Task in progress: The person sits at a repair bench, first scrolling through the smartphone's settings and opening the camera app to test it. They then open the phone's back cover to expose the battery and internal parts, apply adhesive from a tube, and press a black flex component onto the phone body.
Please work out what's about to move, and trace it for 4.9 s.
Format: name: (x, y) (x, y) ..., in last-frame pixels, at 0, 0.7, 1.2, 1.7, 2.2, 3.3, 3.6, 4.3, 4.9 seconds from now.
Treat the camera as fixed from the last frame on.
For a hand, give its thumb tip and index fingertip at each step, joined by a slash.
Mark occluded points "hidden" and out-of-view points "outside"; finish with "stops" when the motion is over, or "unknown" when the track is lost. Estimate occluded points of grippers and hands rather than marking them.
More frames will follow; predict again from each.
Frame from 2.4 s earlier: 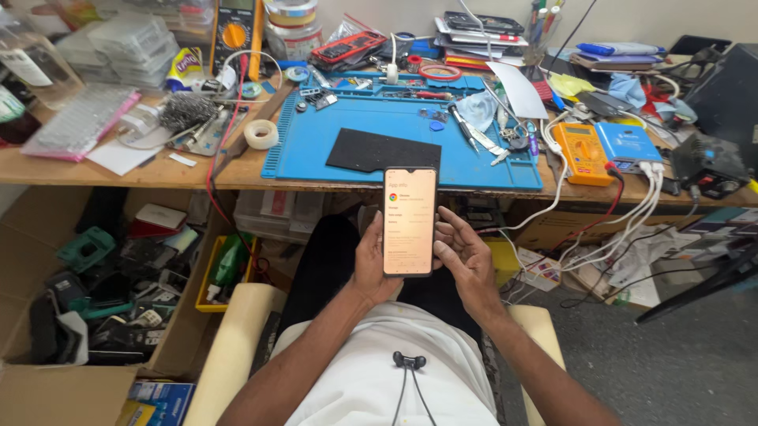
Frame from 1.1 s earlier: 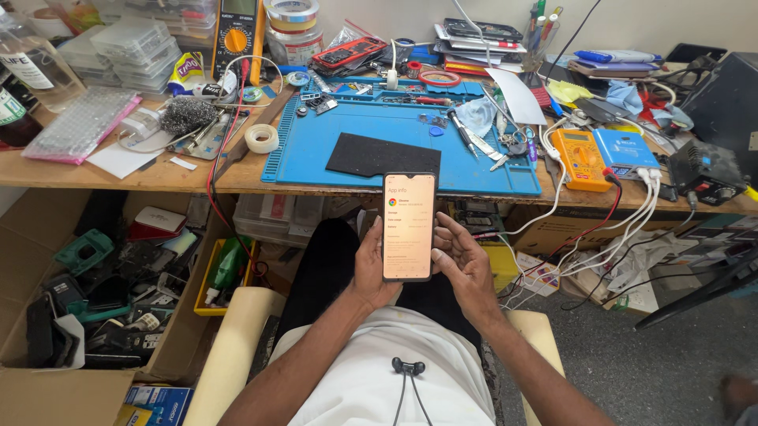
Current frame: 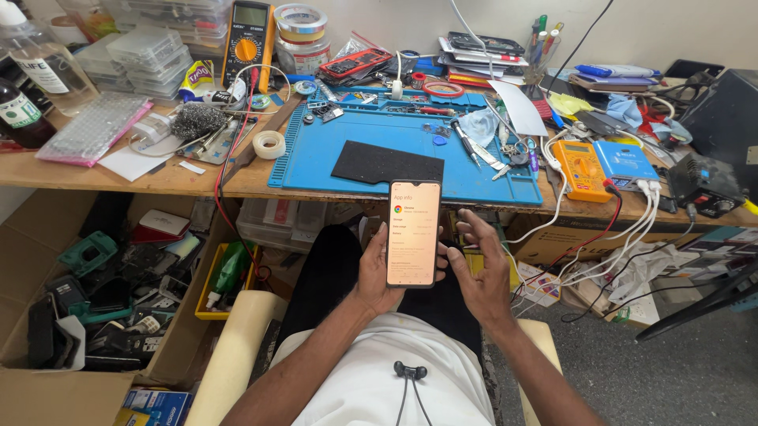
right hand: (450, 250)/(466, 213) (447, 257)/(461, 223) (441, 264)/(443, 220) (437, 266)/(441, 222) (438, 270)/(441, 221) (436, 277)/(439, 219) stops

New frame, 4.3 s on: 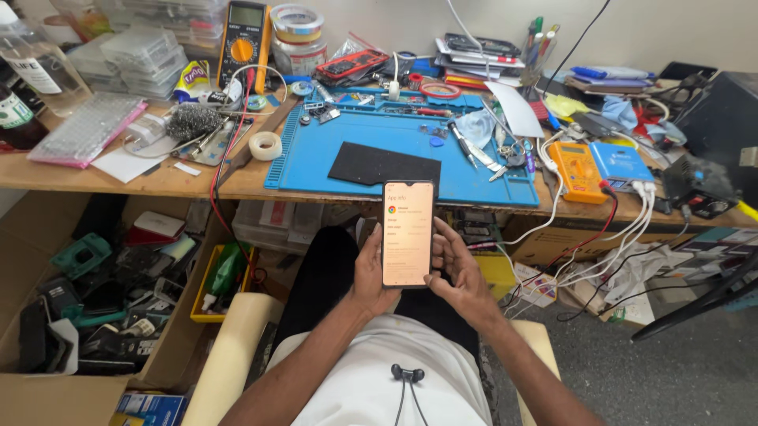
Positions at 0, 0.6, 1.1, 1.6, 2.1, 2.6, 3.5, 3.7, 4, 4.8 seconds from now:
right hand: (428, 279)/(433, 219) (430, 281)/(436, 221) (431, 280)/(436, 221) (431, 280)/(436, 220) (430, 279)/(436, 220) (430, 280)/(436, 219) (438, 268)/(444, 219) (432, 286)/(429, 261) (420, 292)/(414, 260) (441, 295)/(431, 277)

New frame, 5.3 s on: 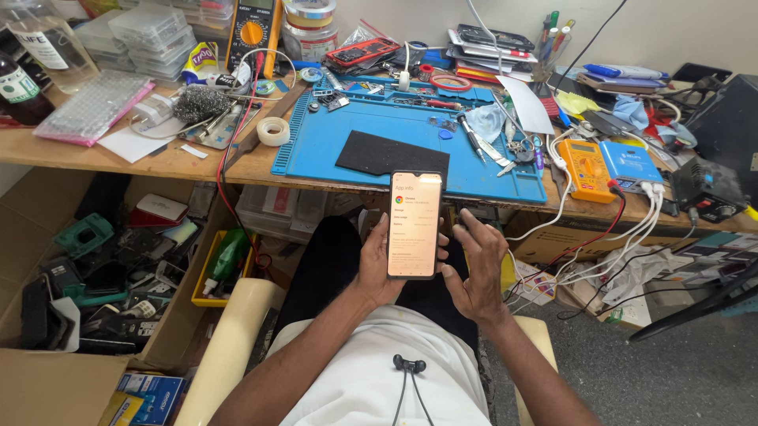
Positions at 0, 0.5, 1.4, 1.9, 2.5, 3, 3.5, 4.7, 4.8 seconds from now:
black smartphone: (415, 225) (414, 225) (419, 230) (418, 231) (434, 253) (416, 235) (419, 234) stops
left hand: (385, 212)/(436, 217) (383, 214)/(429, 215) (390, 219)/(436, 223) (389, 220)/(436, 225) (406, 235)/(450, 251) (388, 222)/(431, 227) (391, 222)/(430, 222) (394, 225)/(442, 238) (394, 224)/(442, 237)
right hand: (445, 262)/(457, 228) (447, 252)/(447, 217) (430, 258)/(444, 216) (429, 258)/(444, 217) (458, 243)/(458, 223) (438, 259)/(442, 214) (435, 260)/(441, 219) (456, 249)/(443, 224) (458, 250)/(445, 224)

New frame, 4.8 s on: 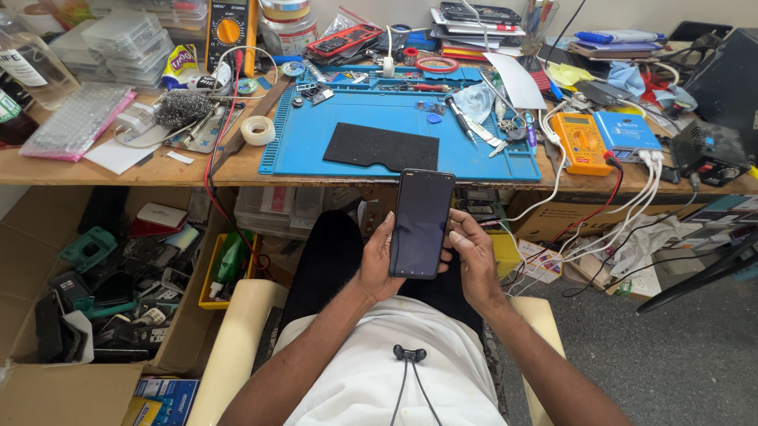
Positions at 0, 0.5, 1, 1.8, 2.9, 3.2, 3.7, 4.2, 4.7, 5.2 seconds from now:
black smartphone: (422, 224) (419, 224) (402, 208) (403, 208) stops
left hand: (389, 214)/(439, 223) (389, 213)/(437, 218) (370, 203)/(421, 201) (371, 201)/(425, 198) (370, 202)/(424, 200) (371, 203)/(425, 201) stops
right hand: (455, 235)/(441, 211) (452, 232)/(439, 211) (432, 255)/(430, 202) (418, 258)/(426, 206) (421, 258)/(427, 208) (422, 259)/(427, 209) (420, 264)/(426, 224) (418, 267)/(417, 231) (418, 265)/(413, 231) (423, 271)/(417, 235)

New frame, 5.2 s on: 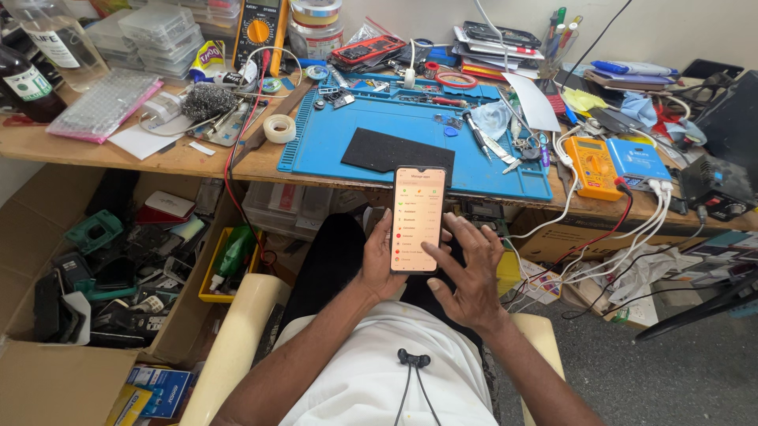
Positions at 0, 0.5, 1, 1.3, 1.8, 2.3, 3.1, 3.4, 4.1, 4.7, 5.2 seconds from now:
right hand: (430, 280)/(425, 244) (433, 271)/(431, 233) (427, 275)/(421, 239) (430, 279)/(423, 243) (426, 276)/(420, 242) (428, 269)/(425, 233) (423, 297)/(415, 268) (442, 284)/(434, 250) (440, 281)/(429, 255) (417, 278)/(418, 238) (464, 254)/(473, 216)

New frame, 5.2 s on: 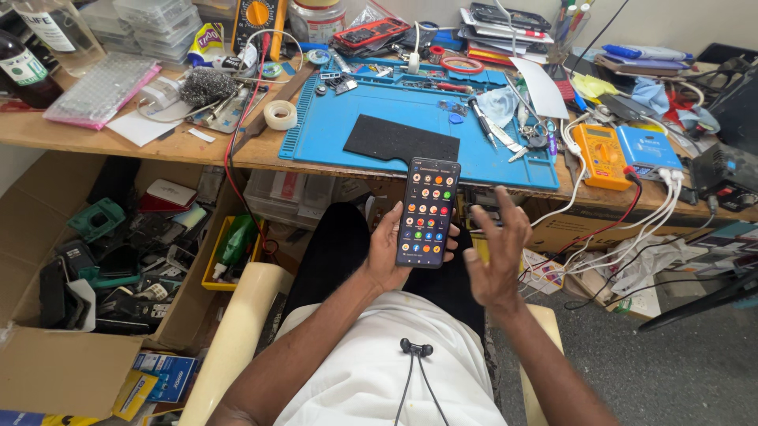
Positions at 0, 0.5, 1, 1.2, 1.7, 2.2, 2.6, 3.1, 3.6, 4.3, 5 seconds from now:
black smartphone: (428, 213) (412, 168) (421, 99) stops
left hand: (398, 203)/(445, 212) (377, 165)/(431, 167) (388, 84)/(440, 100) (390, 89)/(439, 102) (390, 88)/(438, 97) (391, 86)/(443, 100) stops
right hand: (468, 244)/(477, 206) (503, 194)/(501, 167) (494, 105)/(468, 93) (489, 107)/(461, 101) (488, 106)/(458, 106) stops

